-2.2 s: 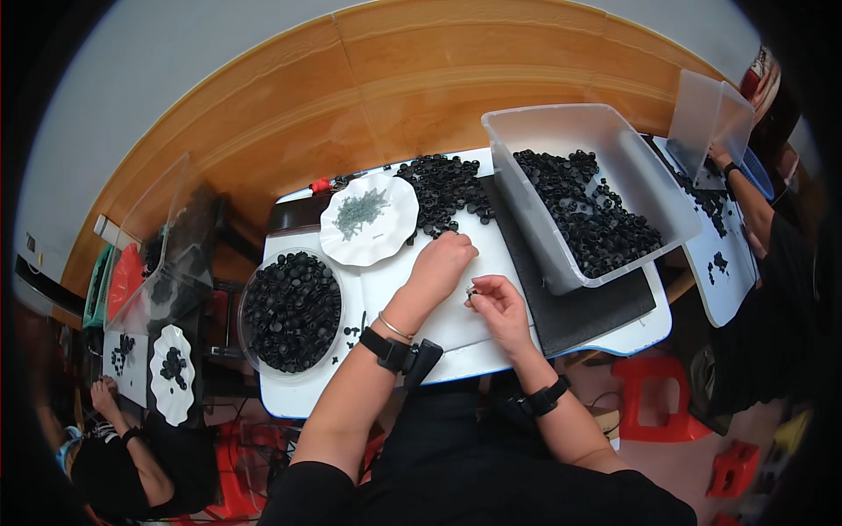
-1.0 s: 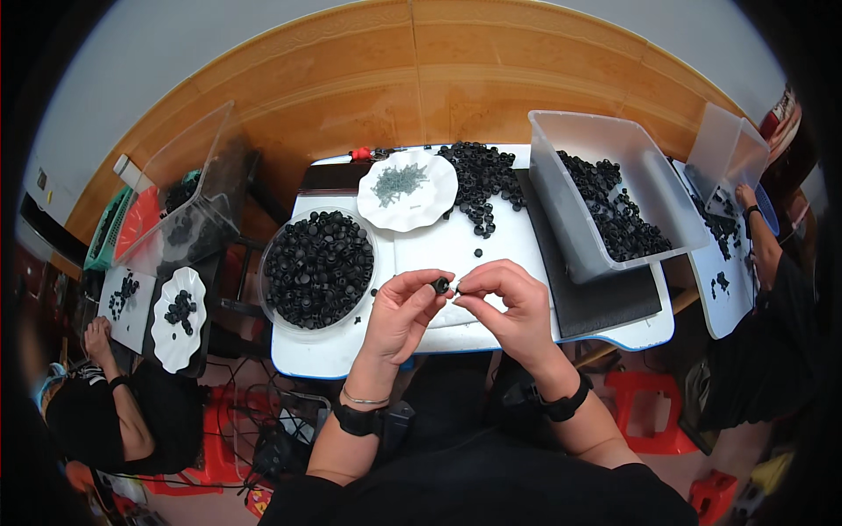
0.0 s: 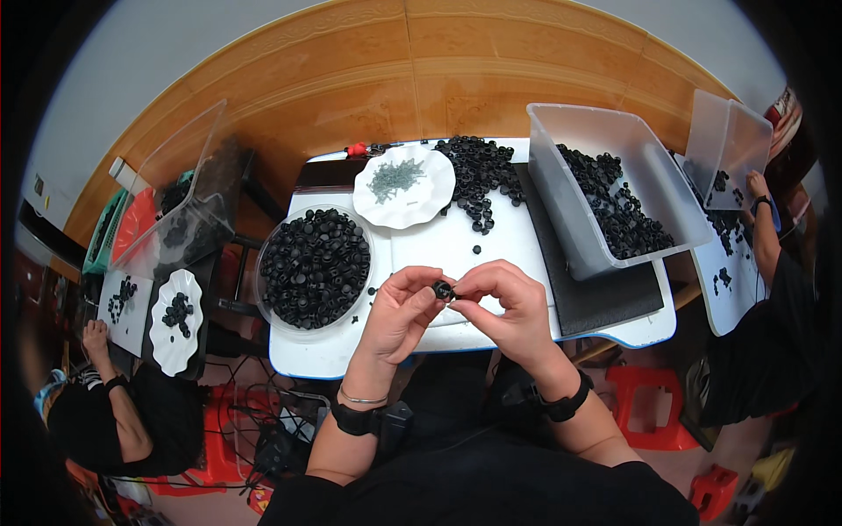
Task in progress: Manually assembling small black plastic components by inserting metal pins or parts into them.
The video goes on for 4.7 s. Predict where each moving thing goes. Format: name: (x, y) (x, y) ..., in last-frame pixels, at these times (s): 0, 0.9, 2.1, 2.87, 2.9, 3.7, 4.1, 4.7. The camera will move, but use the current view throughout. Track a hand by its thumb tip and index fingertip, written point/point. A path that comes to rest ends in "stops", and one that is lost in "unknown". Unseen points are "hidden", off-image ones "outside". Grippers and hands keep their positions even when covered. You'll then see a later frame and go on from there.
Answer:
black plastic ring housing: (442, 289) (446, 304) (452, 311) (450, 324) (450, 325) (451, 309) (452, 316) (454, 331)
small black plastic insert: (450, 295) (452, 306) (456, 312) (453, 325) (452, 326) (453, 311) (458, 318) (457, 332)
left hand: (428, 291)/(435, 275) (437, 304)/(439, 291) (443, 314)/(438, 294) (442, 324)/(437, 294) (442, 324)/(437, 293) (441, 309)/(441, 296) (441, 318)/(440, 301) (446, 333)/(445, 298)
right hand: (459, 303)/(462, 292) (456, 317)/(463, 298) (454, 327)/(455, 303) (448, 342)/(449, 316) (449, 341)/(449, 315) (457, 322)/(461, 308) (457, 330)/(460, 306) (453, 348)/(449, 324)

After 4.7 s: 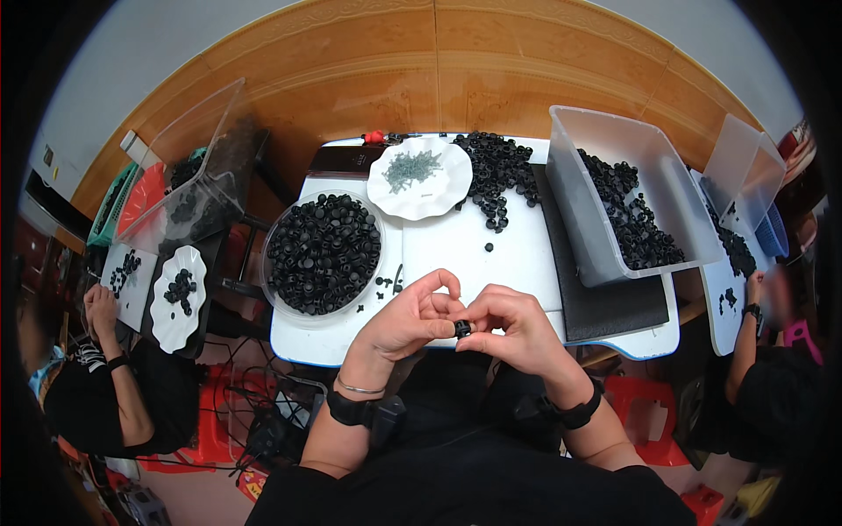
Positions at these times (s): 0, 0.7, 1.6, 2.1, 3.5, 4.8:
left hand: (454, 329)/(455, 294) (444, 327)/(451, 290) (444, 329)/(458, 289) (444, 318)/(452, 283) (422, 193)/(427, 190) (459, 291)/(464, 279)
right hand: (459, 345)/(457, 320) (448, 344)/(456, 320) (445, 341)/(448, 326) (451, 327)/(447, 304) (505, 273)/(504, 269) (481, 283)/(483, 271)

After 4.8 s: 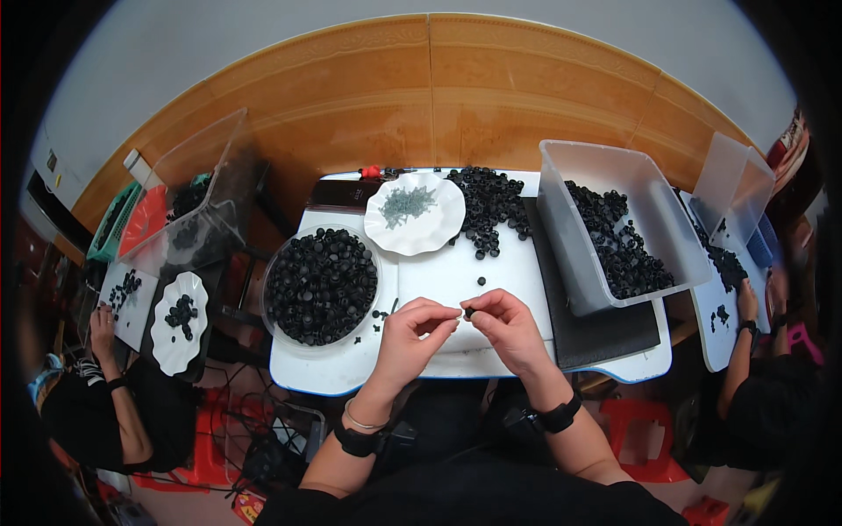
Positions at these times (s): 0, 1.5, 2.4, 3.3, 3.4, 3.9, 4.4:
small black plastic insert: (470, 312) (488, 324) (513, 289) (464, 321) (464, 321) (466, 320) (460, 308)
tiny metal spring: (462, 312) (484, 326) (508, 288) hidden hidden hidden hidden
left hand: (453, 325)/(457, 313) (478, 326)/(477, 323) (458, 283)/(458, 276) (441, 309)/(447, 300) (443, 311)/(448, 299) (450, 315)/(456, 303) (439, 308)/(443, 288)
right hand: (473, 317)/(475, 305) (492, 328)/(491, 319) (516, 293)/(516, 286) (466, 330)/(474, 316) (466, 329)/(474, 315) (466, 330)/(476, 316) (455, 320)/(470, 308)

